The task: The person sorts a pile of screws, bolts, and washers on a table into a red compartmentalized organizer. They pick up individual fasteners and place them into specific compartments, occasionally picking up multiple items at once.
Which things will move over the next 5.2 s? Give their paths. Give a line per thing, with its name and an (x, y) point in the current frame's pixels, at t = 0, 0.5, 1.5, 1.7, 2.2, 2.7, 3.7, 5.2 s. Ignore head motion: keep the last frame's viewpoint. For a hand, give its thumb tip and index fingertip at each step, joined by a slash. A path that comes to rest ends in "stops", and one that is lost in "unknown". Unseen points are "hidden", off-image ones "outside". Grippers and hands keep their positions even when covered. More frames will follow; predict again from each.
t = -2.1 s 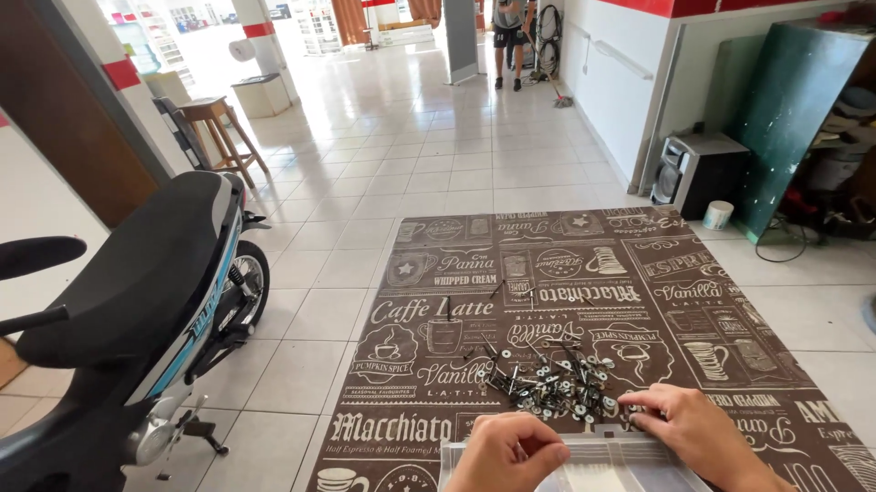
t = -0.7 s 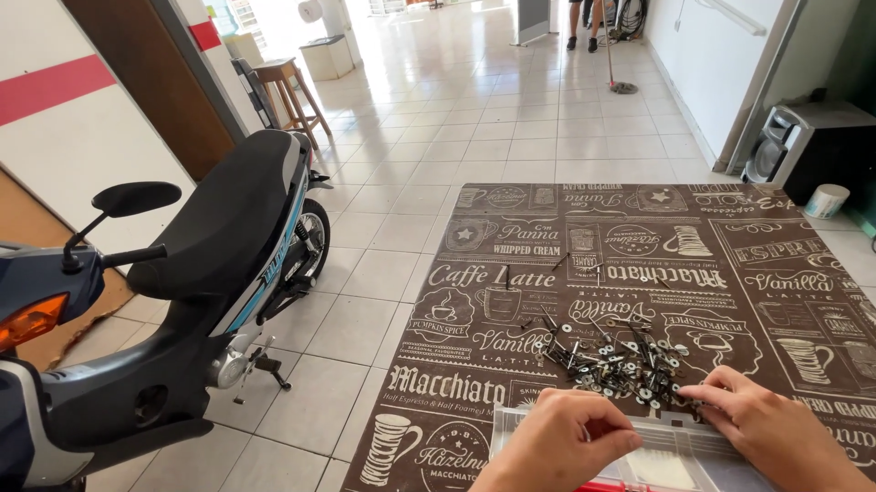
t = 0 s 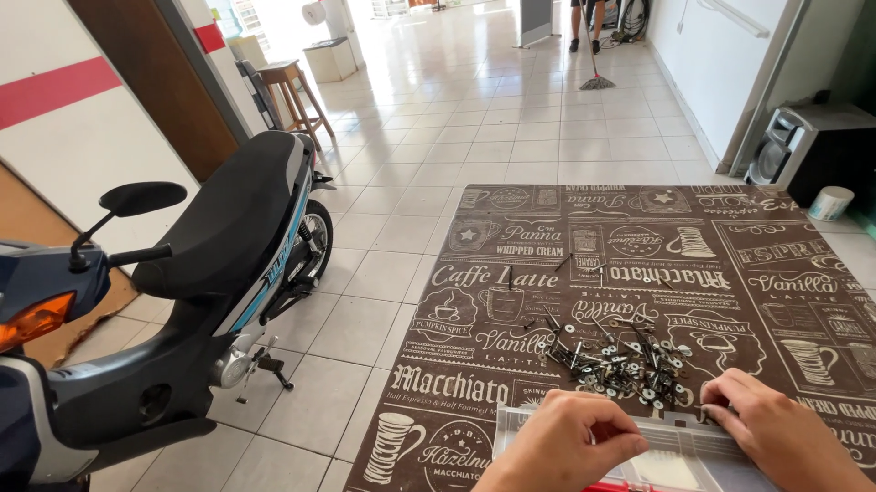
small silver washer: hidden hidden hidden hidden (659, 469) (654, 466) (687, 448) (730, 408)
left hand: (643, 443)/(640, 452) (646, 448)/(642, 451) (660, 475)/(671, 468) (659, 474)/(669, 464) (654, 466)/(661, 459) (654, 468)/(650, 468) (647, 447)/(639, 446) (560, 353)/(584, 392)
right hand: (709, 413)/(708, 414) (723, 407)/(722, 401) (677, 482)/(669, 450) (670, 488)/(657, 455) (666, 484)/(656, 456) (663, 474)/(663, 467) (696, 438)/(662, 391) (733, 418)/(717, 389)

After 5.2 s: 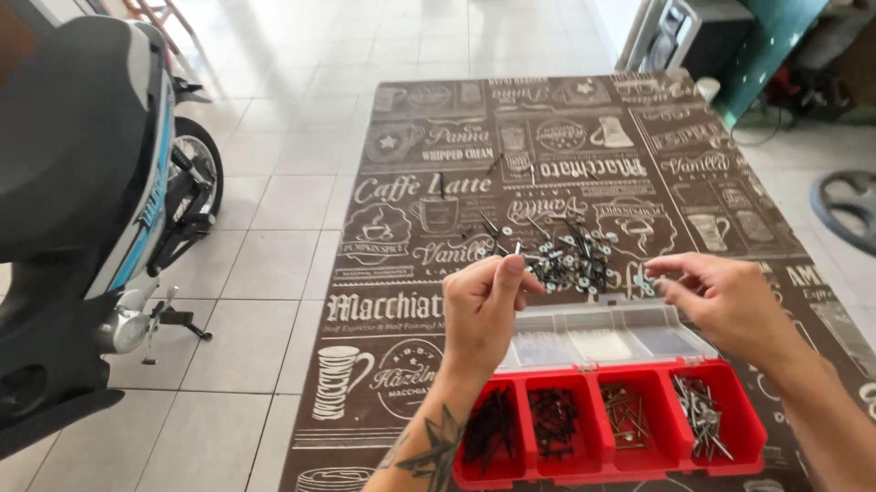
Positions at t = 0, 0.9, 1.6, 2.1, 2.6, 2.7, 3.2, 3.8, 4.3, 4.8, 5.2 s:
silver nail: hidden hidden (617, 292) (613, 338) (662, 356) (695, 385) hidden hidden hidden hidden hidden
left hand: (520, 258)/(541, 294) (501, 243)/(529, 286) (567, 299)/(563, 290) (604, 343)/(607, 333) (590, 331)/(593, 326) (589, 330)/(591, 326) (590, 326)/(586, 326) (591, 336)/(553, 352) (580, 330)/(542, 350) (604, 363)/(603, 345) (605, 351)/(600, 352)
right hand: (658, 293)/(645, 269) (558, 233)/(564, 236) (630, 291)/(626, 290) (624, 351)/(621, 349) (673, 358)/(669, 364) (699, 377)/(706, 389) (669, 307)/(660, 303) (582, 211)/(579, 192) (568, 223)/(565, 229) (628, 346)/(621, 341) (616, 354)/(602, 337)

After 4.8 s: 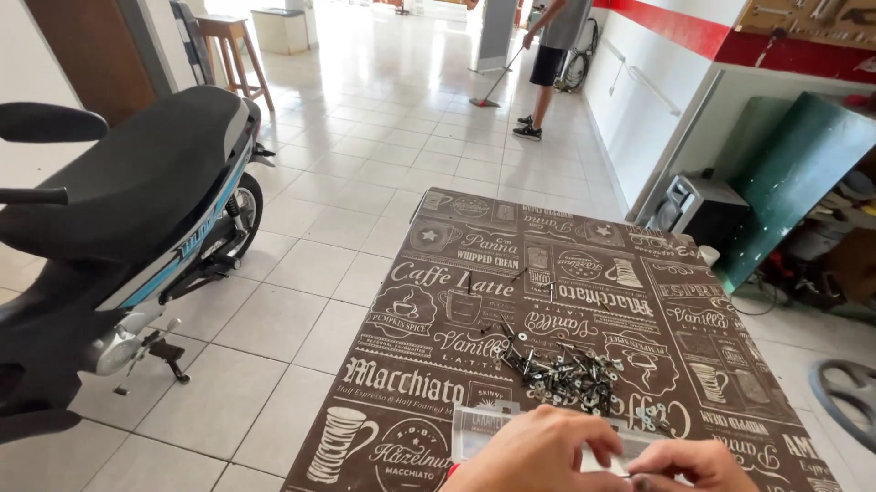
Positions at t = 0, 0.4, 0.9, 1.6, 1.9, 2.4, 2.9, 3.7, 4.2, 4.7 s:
silver nail: hidden (615, 470) (615, 449) (612, 447) (612, 449) (598, 444) (608, 446) (616, 454) stops
left hand: (618, 479)/(616, 463) (617, 470)/(611, 472) (613, 453)/(603, 452) (610, 451)/(604, 451) (612, 451)/(607, 451) (613, 450)/(606, 448) (609, 449)/(611, 440) (613, 454)/(611, 452) stops
right hand: (633, 480)/(627, 473) (623, 483)/(610, 462) (632, 462)/(619, 447) (623, 460)/(614, 451) (620, 460)/(613, 455) (624, 456)/(616, 472) (627, 459)/(623, 457) (627, 465)/(625, 466) (627, 465)/(626, 464) (636, 457)/(633, 482)

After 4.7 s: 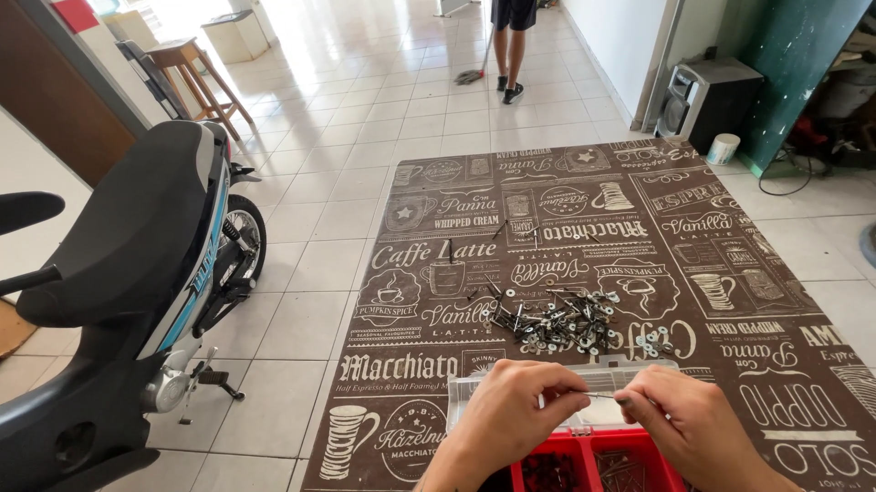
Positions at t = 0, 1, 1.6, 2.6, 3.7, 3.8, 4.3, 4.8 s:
silver nail: (601, 395) (623, 390) hidden hidden hidden hidden hidden hidden
silver nail: hidden hidden hidden (581, 351) (581, 380) (582, 382) (601, 391) (710, 455)
left hand: (587, 398)/(586, 396) (586, 399)/(589, 392) (508, 325)/(498, 301) (571, 382)/(558, 332) (574, 386)/(573, 374) (576, 388)/(574, 376) (582, 393)/(576, 390) (523, 344)/(528, 358)
right hand: (625, 393)/(630, 416) (657, 401)/(645, 396) (659, 363)/(647, 349) (594, 363)/(584, 353) (602, 386)/(602, 392) (603, 386)/(606, 398) (626, 397)/(630, 415) (700, 442)/(771, 458)

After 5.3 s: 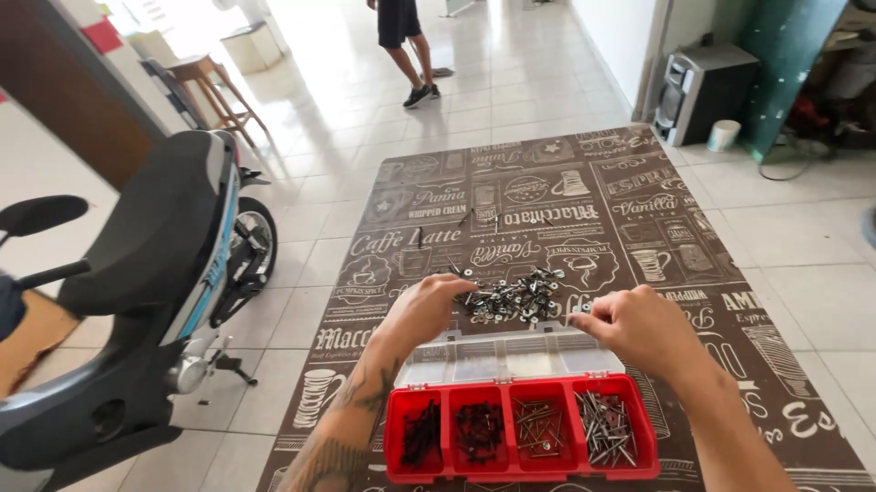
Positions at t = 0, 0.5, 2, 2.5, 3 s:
thin fastener with washer: hidden (452, 264) (505, 357) (500, 368) (553, 306)
left hand: (447, 303)/(470, 295) (447, 287)/(451, 289) (496, 358)/(505, 349) (491, 373)/(489, 368) (445, 298)/(442, 308)
right hand: (576, 326)/(603, 349) (549, 332)/(584, 350) (523, 352)/(513, 351) (518, 357)/(510, 361) (561, 304)/(554, 306)

